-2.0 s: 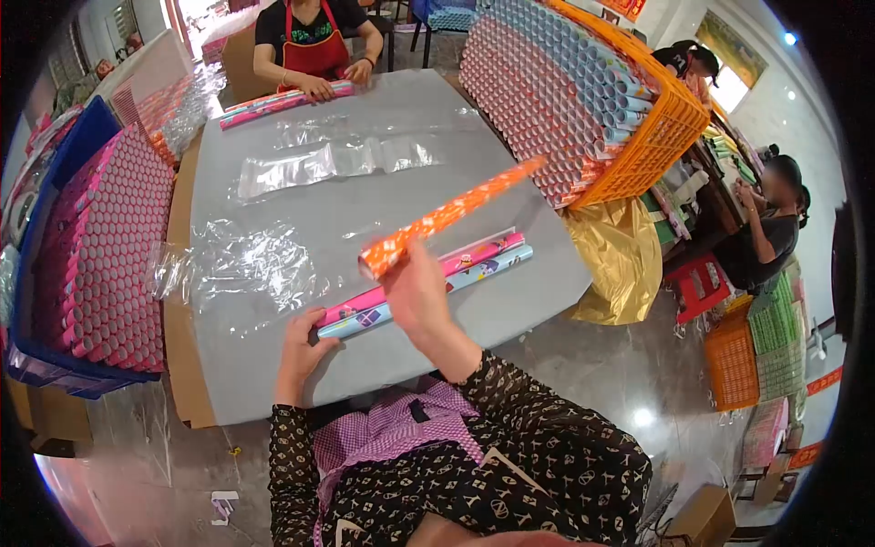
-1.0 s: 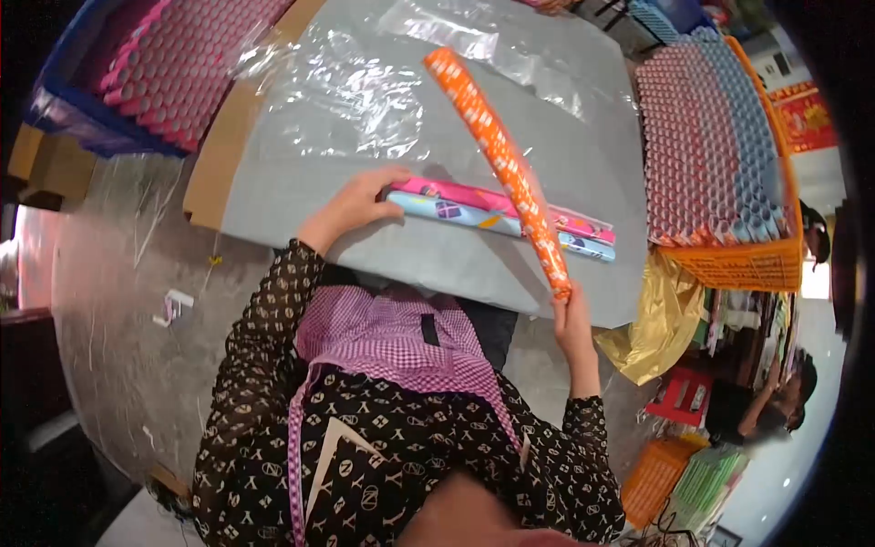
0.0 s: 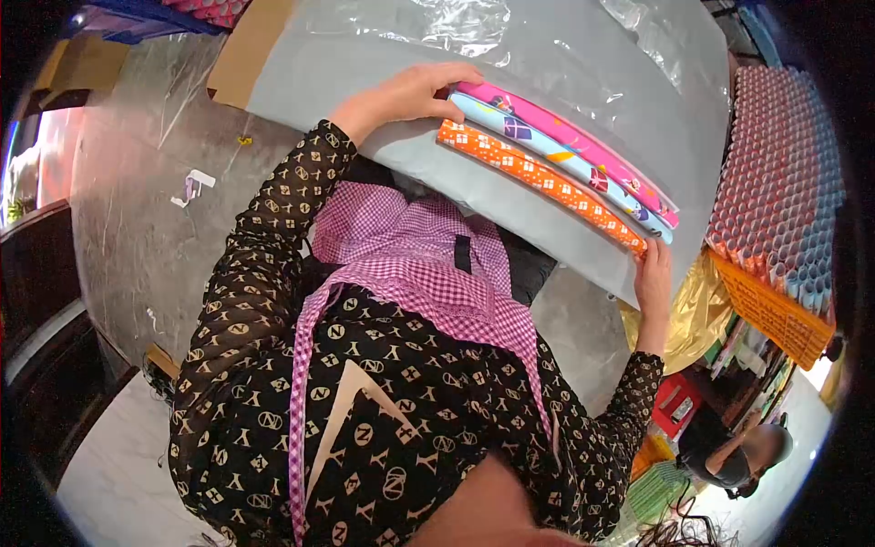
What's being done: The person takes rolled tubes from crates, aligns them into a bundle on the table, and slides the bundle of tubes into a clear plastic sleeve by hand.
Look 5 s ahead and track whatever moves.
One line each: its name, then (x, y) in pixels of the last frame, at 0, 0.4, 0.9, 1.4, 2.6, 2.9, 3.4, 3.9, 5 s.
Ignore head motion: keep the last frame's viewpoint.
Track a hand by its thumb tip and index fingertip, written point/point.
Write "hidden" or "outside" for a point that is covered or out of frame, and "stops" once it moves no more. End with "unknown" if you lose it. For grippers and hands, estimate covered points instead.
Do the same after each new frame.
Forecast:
orange patterned wrapping paper tube: (550, 182) (550, 181) (551, 179) (557, 183) (573, 187) (570, 186) (580, 185) (575, 178) (572, 177)
bundle of pink and blue wrapping paper tubes: (574, 150) (576, 156) (576, 157) (584, 164) (597, 170) (595, 170) (595, 163) (587, 156) (580, 151)
left hand: (461, 116)/(480, 79) (457, 117)/(481, 84) (447, 153)/(485, 90) (459, 150)/(491, 92) (461, 143)/(491, 92) (460, 142)/(488, 91) (462, 139)/(488, 90) (463, 139)/(489, 92) (458, 145)/(487, 88)
right hand: (637, 257)/(649, 237) (636, 253)/(648, 233) (636, 251)/(649, 231) (640, 251)/(651, 233) (647, 252)/(665, 236) (645, 252)/(659, 237) (604, 215)/(646, 174) (521, 188)/(539, 102) (519, 165)/(523, 138)

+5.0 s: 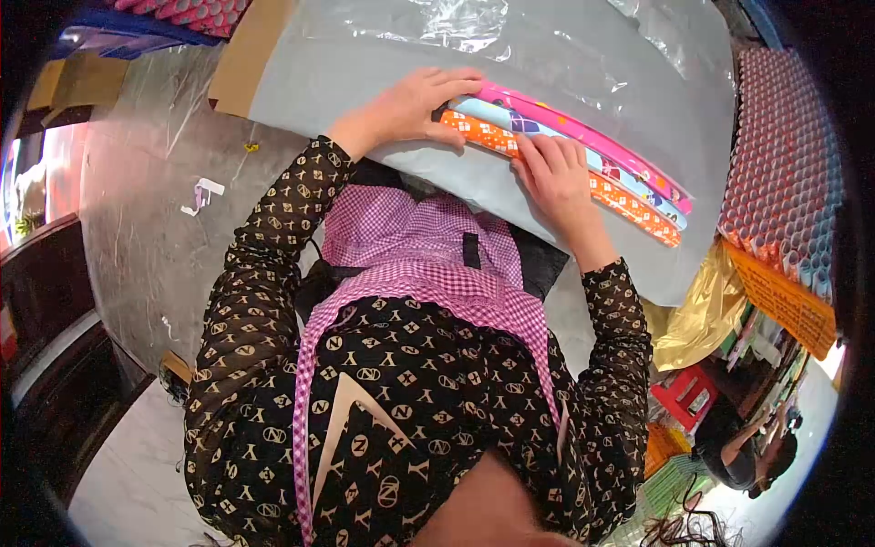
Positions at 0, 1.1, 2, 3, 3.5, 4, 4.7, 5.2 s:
orange patterned wrapping paper tube: (574, 174) (579, 192) (609, 202) (620, 208) (616, 205) (615, 202) (624, 214) (621, 211)
bundle of pink and blue wrapping paper tubes: (581, 146) (597, 178) (621, 183) (632, 193) (628, 187) (626, 185) (634, 193) (633, 190)
left hand: (457, 146)/(482, 86) (478, 145)/(482, 104) (503, 89)/(512, 73) (543, 173)/(561, 102) (522, 161)/(522, 106) (528, 151)/(530, 118) (526, 124)/(527, 106) (526, 128)/(529, 101)
right hand: (520, 163)/(521, 136) (523, 156)/(539, 98) (556, 187)/(586, 135) (558, 190)/(594, 135) (560, 189)/(600, 134) (560, 191)/(598, 135) (568, 197)/(605, 143) (565, 192)/(599, 137)

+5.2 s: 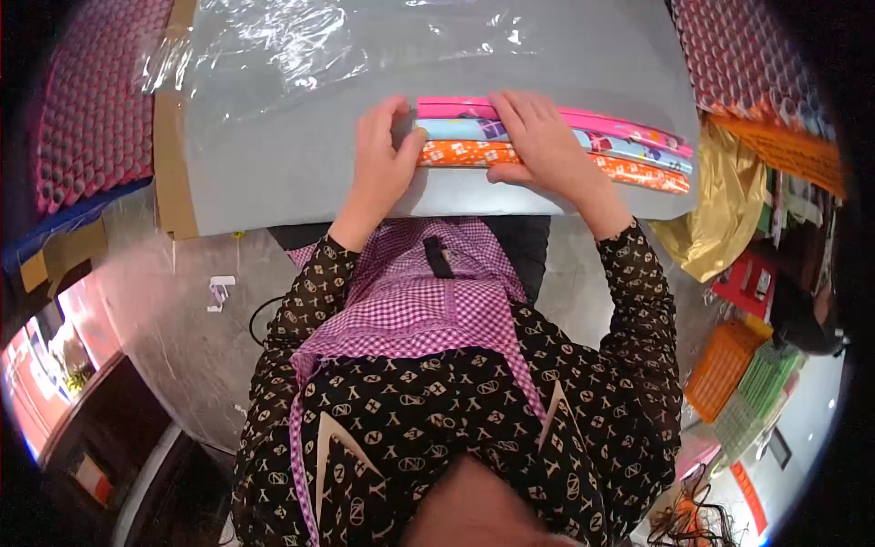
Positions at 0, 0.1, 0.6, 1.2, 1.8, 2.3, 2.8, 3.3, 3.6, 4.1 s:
orange patterned wrapping paper tube: (563, 161) (563, 160) (568, 159) (581, 163) (588, 167) (578, 165) (569, 165) (583, 164) stops
bundle of pink and blue wrapping paper tubes: (566, 131) (565, 131) (568, 130) (584, 134) (589, 137) (584, 135) (573, 136) (588, 134) stops
clear plastic sleeve: (355, 66) (355, 66) (355, 66) (355, 66) (355, 66) (339, 73) (275, 124) (278, 116) (278, 116) (296, 118)
left hand: (417, 133)/(405, 104) (415, 128)/(398, 92) (458, 143)/(417, 81) (464, 169)/(451, 98) (463, 139)/(452, 82) (348, 102)/(352, 82) (261, 110)/(263, 100) (265, 21)/(257, 18) (250, 7)/outside (398, 125)/(384, 103)
right hand: (494, 173)/(495, 96) (493, 174)/(496, 94) (492, 175)/(493, 93) (480, 176)/(472, 98) (471, 162)/(468, 95) (470, 160)/(472, 100) stops

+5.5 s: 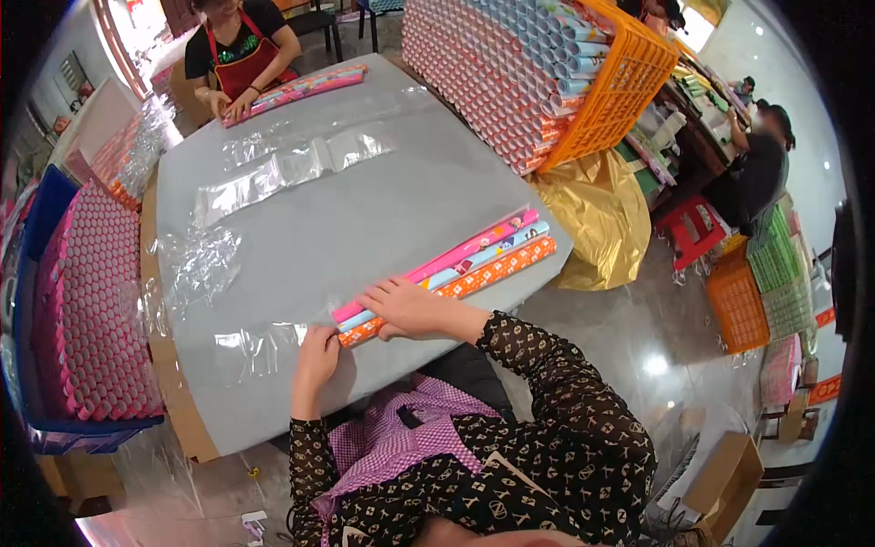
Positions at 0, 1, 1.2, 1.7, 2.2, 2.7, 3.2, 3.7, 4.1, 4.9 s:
orange patterned wrapping paper tube: (454, 290) (436, 299) (435, 299) (438, 298) (439, 298) (442, 297) (444, 296) (437, 295) (433, 295) (422, 300)
bundle of pink and blue wrapping paper tubes: (444, 271) (427, 280) (426, 281) (429, 277) (431, 277) (433, 276) (434, 275) (428, 273) (426, 273) (415, 281)
clear plastic sleeve: (271, 349) (268, 336) (273, 342) (276, 332) (271, 330) (268, 328) (267, 325) (250, 332) stops
left hand: (335, 336)/(334, 331) (323, 311)/(316, 317) (334, 314)/(326, 318) (341, 308)/(336, 306) (340, 307)/(338, 305) (312, 299)/(309, 299) (329, 311)/(327, 303) (295, 305)/(294, 303) (294, 311)/(293, 310) (283, 303)/(281, 302)
right hand: (385, 340)/(363, 299) (381, 342)/(355, 302) (378, 339)/(351, 296) (375, 336)/(347, 301) (377, 338)/(348, 302) (378, 338)/(348, 306) (376, 339)/(342, 308) (363, 337)/(336, 303) (359, 334)/(330, 304) (358, 329)/(337, 297)

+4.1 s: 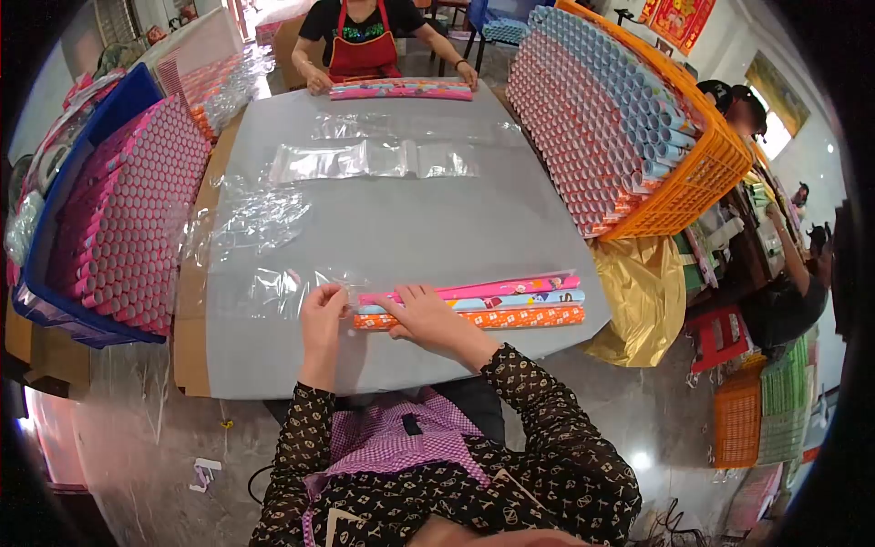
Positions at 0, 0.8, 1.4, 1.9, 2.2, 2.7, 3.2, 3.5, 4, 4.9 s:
orange patterned wrapping paper tube: (474, 320) (462, 321) (460, 314) (463, 308) (469, 309) (473, 314) (473, 318) (471, 317) (475, 317) (439, 316)
bundle of pink and blue wrapping paper tubes: (474, 298) (462, 302) (461, 296) (464, 290) (470, 292) (474, 295) (473, 299) (472, 298) (475, 298) (436, 297)
clear plastic sleeve: (284, 291) (284, 293) (284, 294) (286, 294) (292, 299) (293, 303) (288, 311) (285, 307) (295, 310) (281, 306)
left hand: (342, 290)/(341, 289) (333, 279)/(330, 277) (346, 298)/(342, 290) (348, 304)/(345, 299) (354, 302)/(351, 298) (364, 307)/(360, 301) (357, 330)/(353, 288) (359, 324)/(361, 288) (381, 330)/(377, 295) (364, 332)/(359, 298)
right hand: (394, 333)/(378, 296) (393, 328)/(386, 292) (392, 318)/(384, 282) (393, 311)/(386, 277) (391, 313)/(386, 281) (392, 320)/(384, 289) (392, 326)/(384, 296) (391, 327)/(382, 294) (396, 332)/(388, 293) (468, 318)/(460, 283)

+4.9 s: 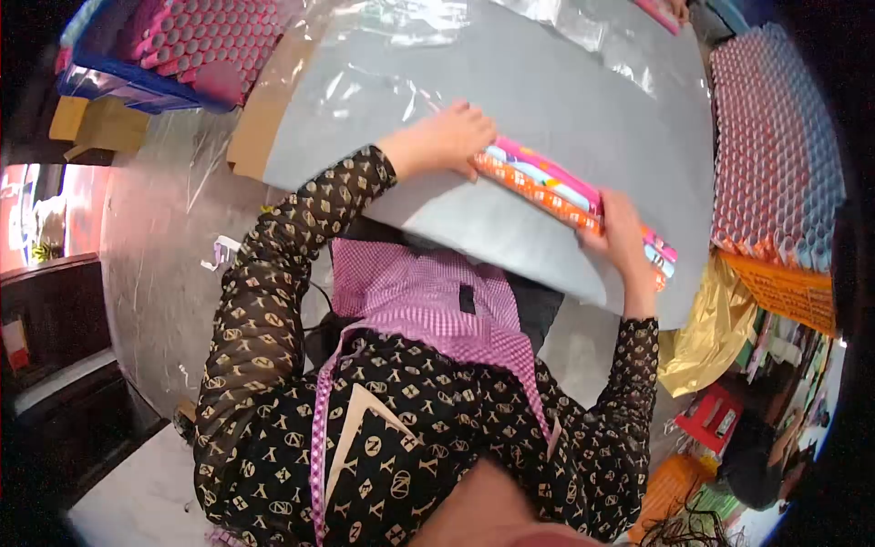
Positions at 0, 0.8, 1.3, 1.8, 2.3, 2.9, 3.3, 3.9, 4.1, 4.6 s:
orange patterned wrapping paper tube: (561, 208) (585, 238) (571, 224) (567, 221) (559, 213) (551, 200) (545, 197) (532, 188) (524, 182) (520, 184)
bundle of pink and blue wrapping paper tubes: (569, 187) (596, 220) (581, 207) (578, 205) (570, 192) (564, 184) (558, 181) (545, 172) (535, 165) (531, 166)
clear plastic sleeve: (390, 104) (413, 113) (427, 122) (433, 118) (426, 115) (432, 118) (432, 114) (426, 118) (433, 118) (426, 123)
left hand: (471, 177)/(486, 138) (506, 200)/(522, 156) (531, 217)/(548, 172) (534, 219)/(551, 174) (538, 209)/(550, 173) (530, 215)/(549, 167) (532, 215)/(551, 167) (540, 218)/(555, 170) (543, 220)/(555, 174) (564, 198)/(560, 153)
right hand: (584, 229)/(599, 190) (582, 247)/(602, 215) (574, 236)/(593, 207) (569, 230)/(586, 208) (594, 274)/(624, 219) (611, 274)/(640, 233) (612, 271)/(638, 232) (602, 260)/(626, 220) (598, 252)/(621, 212) (598, 249)/(618, 210)

